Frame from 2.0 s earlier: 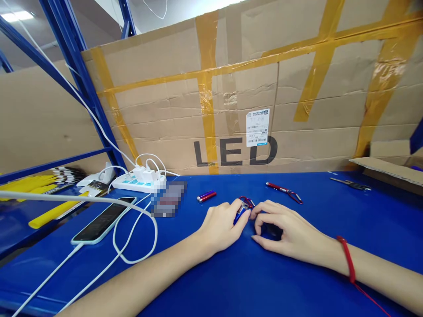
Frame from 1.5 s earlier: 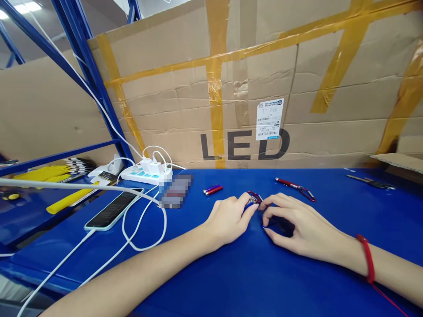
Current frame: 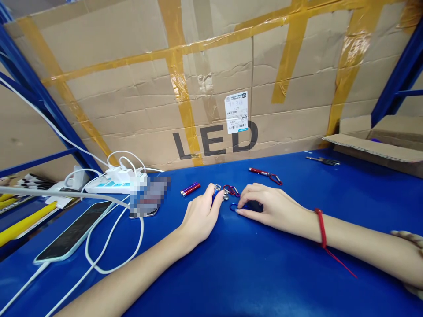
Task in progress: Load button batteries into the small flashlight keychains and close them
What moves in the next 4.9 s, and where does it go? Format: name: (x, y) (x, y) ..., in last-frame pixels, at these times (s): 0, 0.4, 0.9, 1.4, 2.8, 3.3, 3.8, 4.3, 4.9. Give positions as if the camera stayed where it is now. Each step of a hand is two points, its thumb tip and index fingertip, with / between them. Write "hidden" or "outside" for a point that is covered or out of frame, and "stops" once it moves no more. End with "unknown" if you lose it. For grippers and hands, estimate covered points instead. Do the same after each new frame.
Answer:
blue mini flashlight body: (215, 194) (218, 197) (223, 201) (224, 204) (229, 207) (231, 208) (226, 202) (225, 204) (252, 183)
end cap with blue carabiner: (235, 208) (233, 211) (235, 209) (235, 209) (239, 196) (238, 196) (235, 195) (241, 196) (263, 169)
left hand: (223, 191)/(219, 202) (226, 194)/(221, 206) (232, 203)/(229, 206) (233, 203)/(229, 209) (237, 207)/(231, 220) (237, 209)/(232, 222) (233, 202)/(232, 213) (235, 205)/(235, 199) (231, 201)/(221, 194)
right hand: (240, 210)/(238, 209) (238, 211)/(241, 212) (237, 211)/(233, 201) (239, 213)/(236, 210) (245, 201)/(239, 195) (244, 203)/(237, 196) (244, 202)/(233, 194) (240, 201)/(226, 187) (257, 165)/(248, 168)

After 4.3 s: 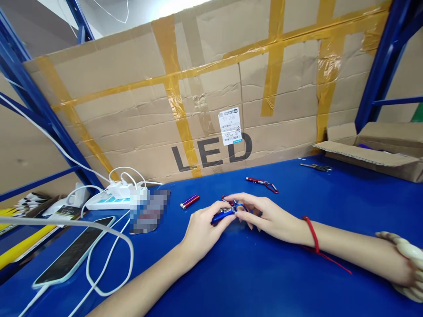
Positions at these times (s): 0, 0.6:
blue mini flashlight body: (223, 215) (248, 193)
end cap with blue carabiner: (238, 207) (257, 179)
left hand: (233, 215)/(232, 210) (229, 212)/(219, 206)
right hand: (236, 212)/(224, 199) (251, 176)/(244, 178)

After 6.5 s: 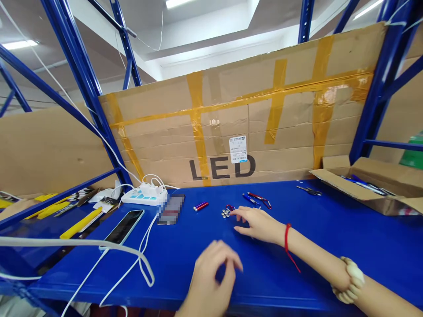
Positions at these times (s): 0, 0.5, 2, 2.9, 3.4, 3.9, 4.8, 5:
left hand: (229, 274)/(238, 291) (208, 204)/(208, 198) (215, 198)/(214, 193) (216, 211)/(219, 209) (217, 214)/(219, 209) (222, 217)/(226, 211) (210, 209)/(208, 204) (207, 207)/(206, 200)
right hand: (237, 228)/(230, 217) (225, 218)/(220, 214) (223, 219)/(219, 211) (221, 229)/(214, 222) (224, 217)/(219, 215) (227, 218)/(222, 217) stops

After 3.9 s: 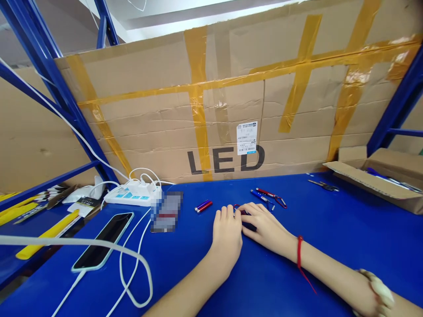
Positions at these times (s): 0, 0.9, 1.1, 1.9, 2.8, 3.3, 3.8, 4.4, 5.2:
red mini flashlight body: (205, 207) (206, 207) (208, 208) (217, 210) (235, 206) (237, 208) (237, 210) (227, 202) (229, 199)
left hand: (234, 224)/(236, 215) (217, 212)/(214, 206) (214, 211)/(211, 201) (216, 213)/(219, 208) (238, 210)/(240, 207) (238, 211)/(241, 209) (239, 213)/(243, 211) (231, 206)/(233, 202) (233, 203)/(231, 199)
right hand: (240, 225)/(234, 223) (240, 227)/(236, 225) (241, 226)/(237, 225) (239, 231)/(236, 230) (249, 208)/(243, 205) (246, 210)/(242, 211) (248, 211)/(246, 212) (247, 221)/(243, 216) (246, 222)/(240, 216)

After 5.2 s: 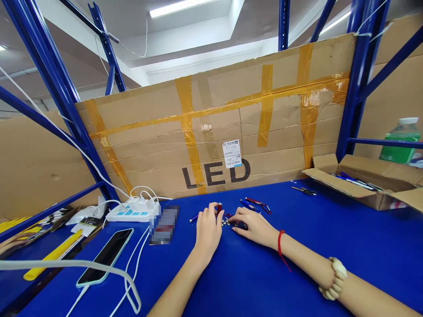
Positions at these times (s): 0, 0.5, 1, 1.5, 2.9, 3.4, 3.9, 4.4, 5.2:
red mini flashlight body: (219, 209) (226, 216) (223, 216) (225, 216) (226, 219) (229, 221) (226, 217) (219, 210) (224, 218)
left hand: (220, 211)/(219, 208) (227, 217)/(227, 213) (224, 217)/(224, 213) (227, 217)/(228, 215) (229, 218)/(227, 221) (231, 220)/(229, 231) (229, 217)/(226, 228) (221, 212)/(222, 208) (227, 217)/(229, 216)
right hand: (234, 228)/(228, 223) (232, 230)/(227, 225) (232, 231)/(227, 225) (231, 231)/(229, 229) (230, 237)/(232, 234) (233, 231)/(236, 231) (233, 232)/(235, 232) (234, 212)/(232, 212) (234, 217)/(229, 215)

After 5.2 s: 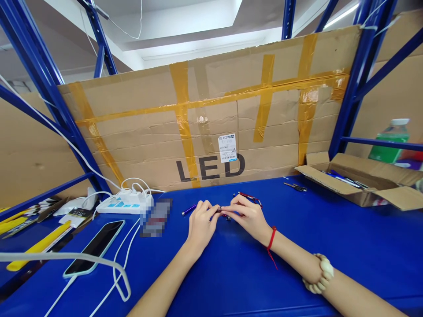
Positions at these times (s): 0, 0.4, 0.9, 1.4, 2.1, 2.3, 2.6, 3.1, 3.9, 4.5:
red mini flashlight body: (216, 211) (215, 212) (207, 207) (210, 208) (204, 205) stops
left hand: (219, 211)/(221, 210) (217, 211)/(220, 211) (212, 206)/(210, 206) (215, 208)/(212, 210) (209, 205)/(206, 204) (207, 209)/(204, 207) stops
right hand: (225, 211)/(221, 209) (223, 213)/(221, 211) (221, 226)/(217, 212) (222, 225)/(218, 216) (221, 228)/(220, 225) (223, 228)/(223, 227) (223, 229)/(223, 227) (223, 230)/(222, 229) (222, 230)/(220, 230) (215, 236)/(214, 235)

